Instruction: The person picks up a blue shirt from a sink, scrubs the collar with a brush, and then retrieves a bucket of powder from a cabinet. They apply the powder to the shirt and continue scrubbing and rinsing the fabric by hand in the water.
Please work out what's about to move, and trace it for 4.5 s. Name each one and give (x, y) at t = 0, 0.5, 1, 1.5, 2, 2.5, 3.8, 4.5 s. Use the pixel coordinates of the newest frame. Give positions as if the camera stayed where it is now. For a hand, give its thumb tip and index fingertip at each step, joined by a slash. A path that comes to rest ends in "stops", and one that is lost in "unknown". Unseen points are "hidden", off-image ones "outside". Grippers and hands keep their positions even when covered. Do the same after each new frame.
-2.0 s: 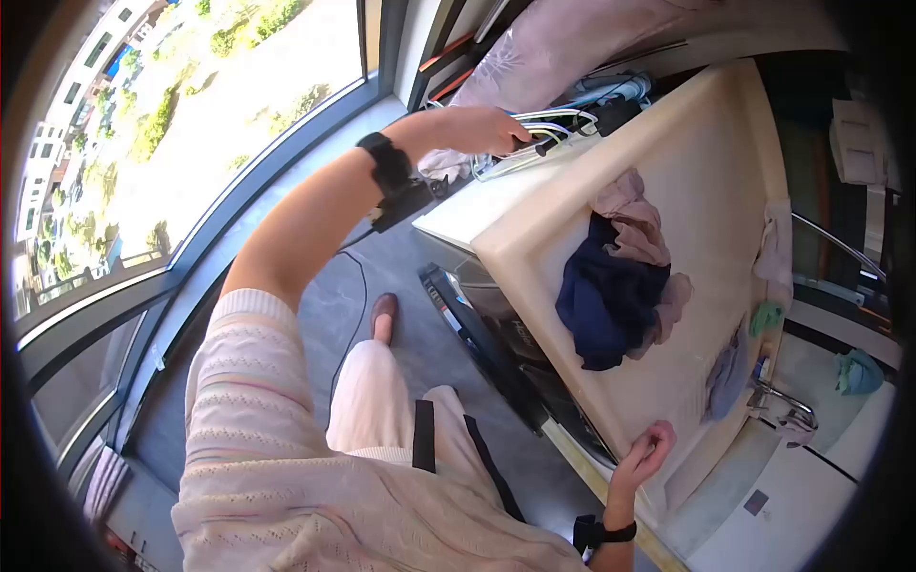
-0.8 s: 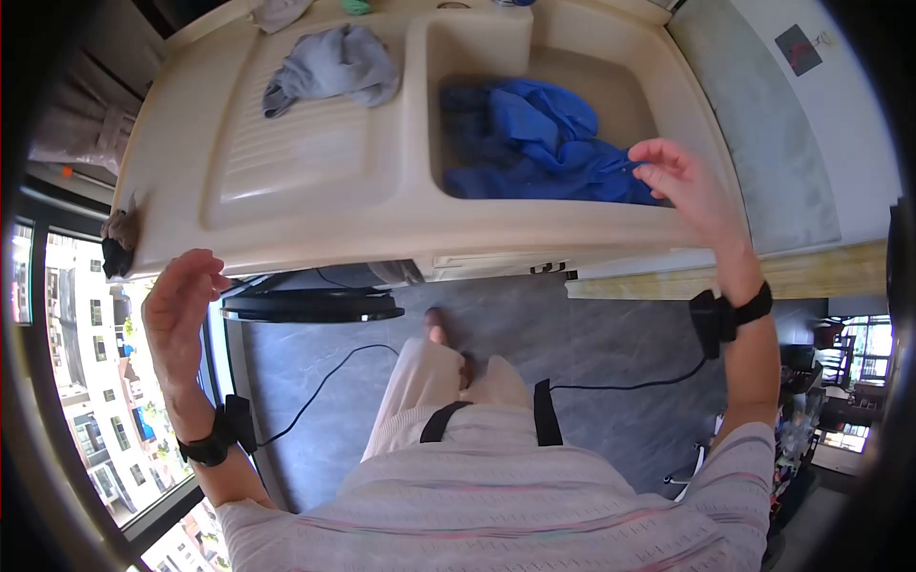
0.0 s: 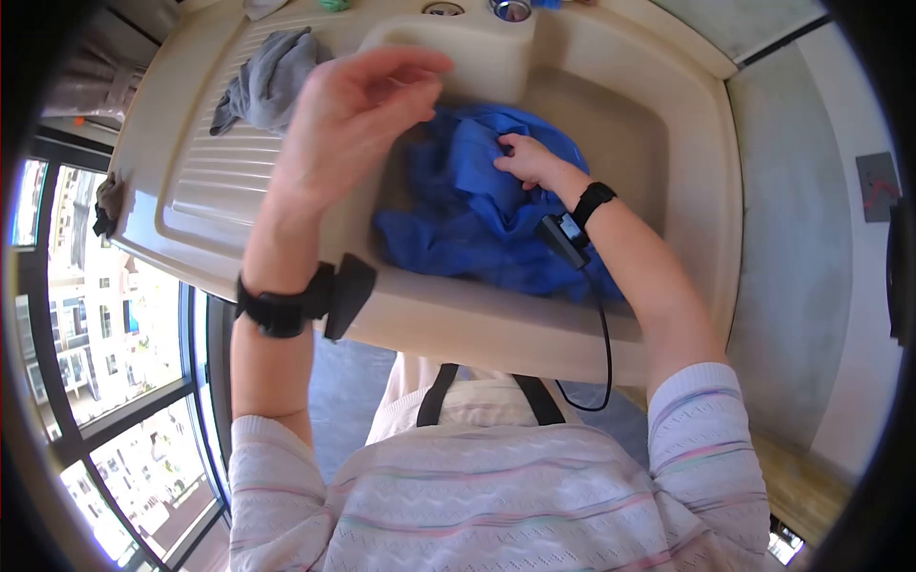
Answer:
blue shirt: (494, 204) (508, 202) (523, 203) (520, 196) (507, 209) (492, 212) (494, 203) (471, 202)
left hand: (431, 91)/(444, 68) (477, 119)/(484, 112) (504, 184)/(515, 157) (494, 118)/(492, 119) (444, 175)/(437, 168) (447, 178)/(430, 177) (465, 143)/(467, 128) (292, 100)/(284, 49)
right hand: (497, 162)/(498, 146) (551, 165)/(543, 163) (605, 161)/(596, 153) (640, 162)/(628, 150) (562, 170)/(551, 154) (526, 212)/(530, 204) (526, 159)/(525, 149) (588, 284)/(596, 275)

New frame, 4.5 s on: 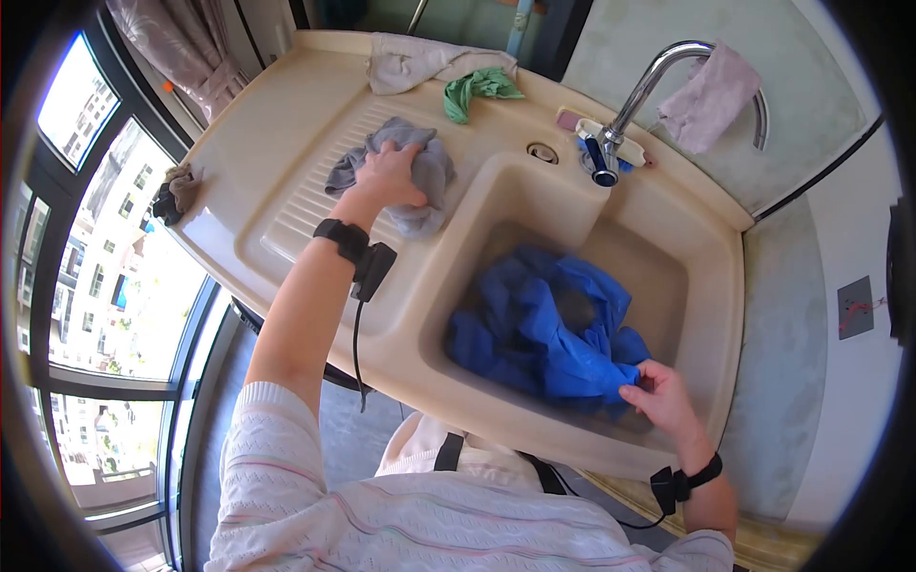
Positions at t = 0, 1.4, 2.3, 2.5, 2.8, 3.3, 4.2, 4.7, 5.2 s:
blue shirt: (547, 326) (553, 318) (554, 325) (562, 334) (573, 320) (555, 319) (538, 324) (532, 321) (528, 319)
grey cloth: (396, 174) (282, 117) stops
small green cloth: (477, 90) (488, 84) (315, 78) stops
left hand: (418, 199)/(418, 148) (468, 113)/(465, 104) (406, 159)/(417, 136) (499, 304)/(520, 280) (592, 391)/(603, 375) (597, 402)/(613, 395) (591, 392)/(600, 393) stops
right hand: (619, 394)/(626, 389) (613, 407)/(623, 402) (607, 408)/(616, 402) (607, 409)/(618, 403) (608, 413)/(617, 407) (608, 411)/(616, 401) (605, 412)/(611, 401) (604, 413)/(608, 401) (599, 417)/(605, 407)

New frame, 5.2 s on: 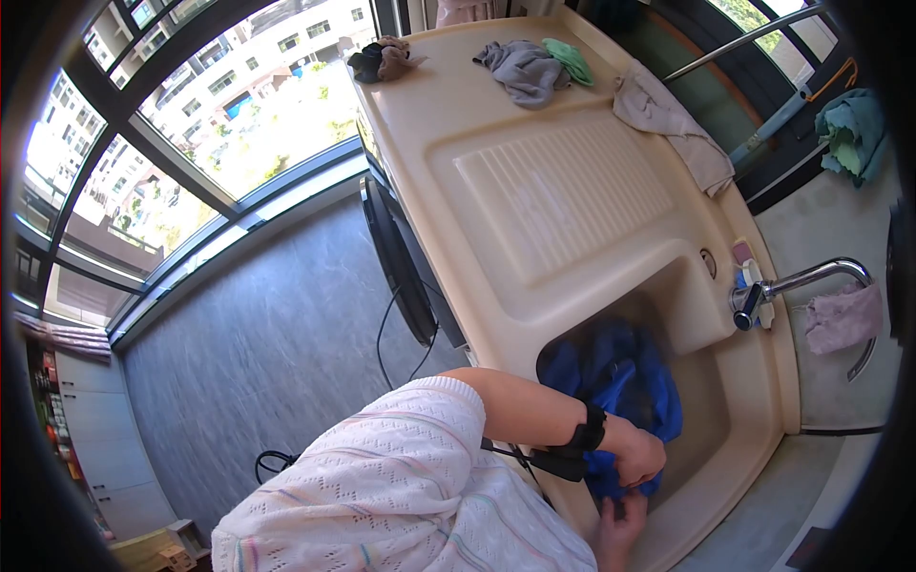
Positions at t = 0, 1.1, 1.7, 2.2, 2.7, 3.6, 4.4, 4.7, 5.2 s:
blue shirt: (618, 389) (619, 401) (670, 458) (663, 444) (656, 445) (596, 271) (617, 298) (615, 312) (604, 305)
white scrub brush with blue bristles: (754, 293) (754, 293) (754, 293) (754, 293) (754, 293) (754, 293) (759, 337) (704, 428) (673, 383)
left hand: (621, 479)/(627, 483) (668, 490)/(664, 476) (687, 395)/(712, 382) (703, 407)/(710, 409) (671, 437)/(662, 441) (480, 230)/(496, 226) stops
right hand: (608, 503)/(620, 498) (657, 454)/(662, 439) (766, 432)/(764, 429) (743, 442)/(748, 436) (782, 429)/(780, 415) (699, 315)/(700, 311) (757, 340)/(772, 332) (720, 420)/(705, 424) (667, 409)/(690, 385)

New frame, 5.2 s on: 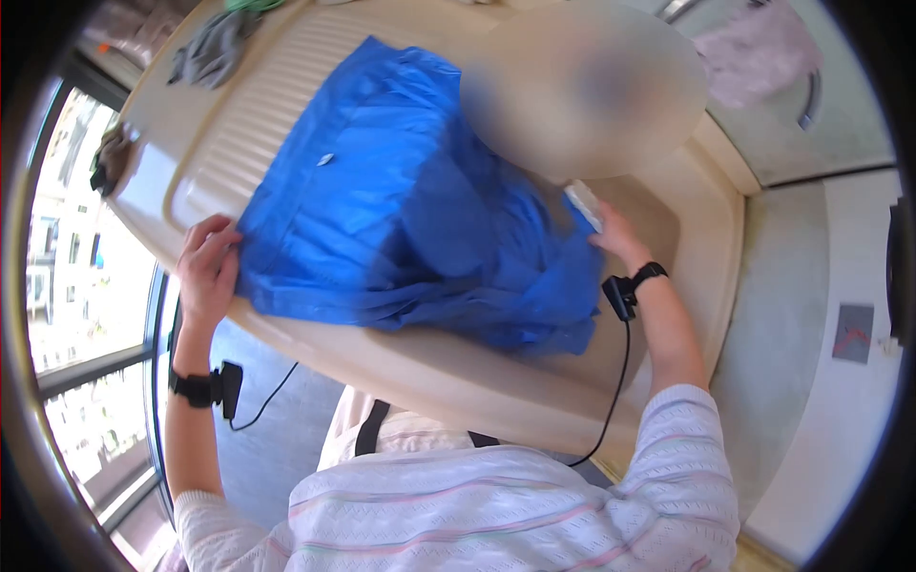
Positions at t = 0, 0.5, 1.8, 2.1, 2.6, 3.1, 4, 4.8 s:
blue shirt: (408, 207) (359, 234) (315, 207) (353, 211) (323, 231) (464, 292) (594, 302) (495, 277)
white scrub brush with blue bristles: (582, 207) (605, 208) (465, 16) (497, 42) stops
left hand: (227, 252)/(233, 238) (223, 255)/(228, 240) (220, 260)/(226, 248) (219, 258)/(224, 247) (234, 261)/(223, 241) (314, 266)/(324, 238) (607, 234)/(611, 222) (569, 221)/(579, 227)
right hand: (591, 241)/(602, 201) (609, 233)/(616, 191) (458, 32)/(472, 8) (390, 62)/(401, 31) (377, 102)/(387, 103) (655, 206)/(632, 189) (660, 311)/(660, 302) (579, 231)/(584, 236)

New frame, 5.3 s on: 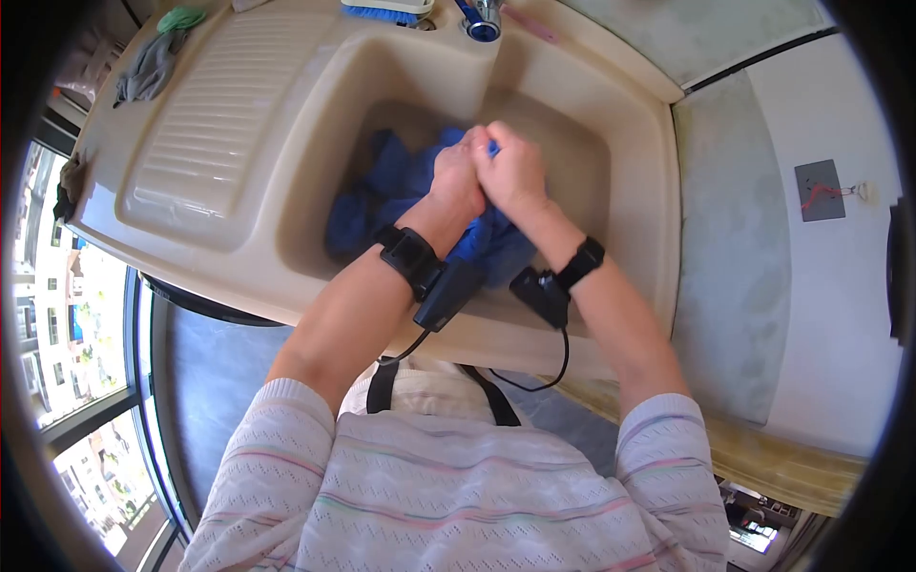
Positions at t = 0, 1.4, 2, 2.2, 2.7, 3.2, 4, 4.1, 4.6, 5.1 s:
blue shirt: (415, 193) (540, 177) (482, 189) (481, 205) (480, 204) (481, 205) (488, 202) (491, 202) (496, 193) (502, 185)
left hand: (478, 135)/(493, 146) (521, 120)/(534, 135) (485, 124)/(476, 106) (507, 154)/(505, 149) (491, 124)/(494, 138) (495, 162)/(504, 133) (506, 124)/(508, 133) (502, 121)/(505, 129) (482, 106)/(487, 116) (476, 107)/(484, 110)
right hand: (482, 132)/(493, 143) (708, 130)/(693, 121) (517, 234)/(516, 225) (537, 169)/(537, 178) (523, 160)/(518, 143) (536, 136)/(525, 149) (539, 127)/(533, 121) (540, 129)/(540, 120) (553, 138)/(538, 132) (599, 126)/(580, 118)

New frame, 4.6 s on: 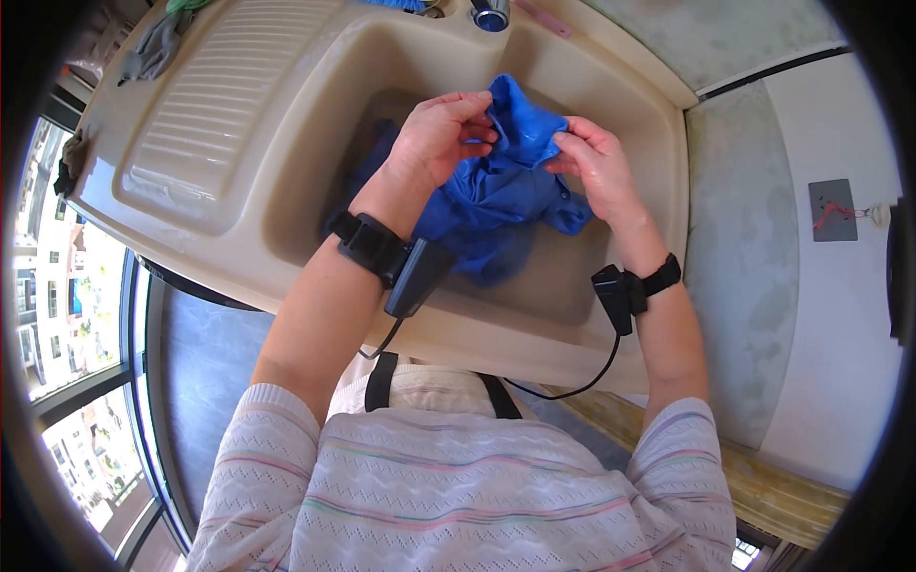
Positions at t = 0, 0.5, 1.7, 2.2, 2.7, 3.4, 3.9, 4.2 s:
blue shirt: (494, 189) (502, 180) (469, 205) (479, 207) (470, 216) (484, 209) (475, 213) (474, 206)
left hand: (485, 96)/(489, 107) (478, 97)/(487, 100) (457, 145)/(449, 145) (423, 165)/(419, 162) (426, 173)/(412, 167) (436, 152)/(426, 150) (428, 137)/(419, 142) (427, 133)/(417, 140)
right hand: (558, 133)/(543, 127) (608, 125)/(589, 115) (519, 165)/(520, 157) (567, 146)/(566, 149) (495, 151)/(497, 139) (621, 90)/(615, 84) (529, 160)/(530, 159) (529, 135)/(526, 139)

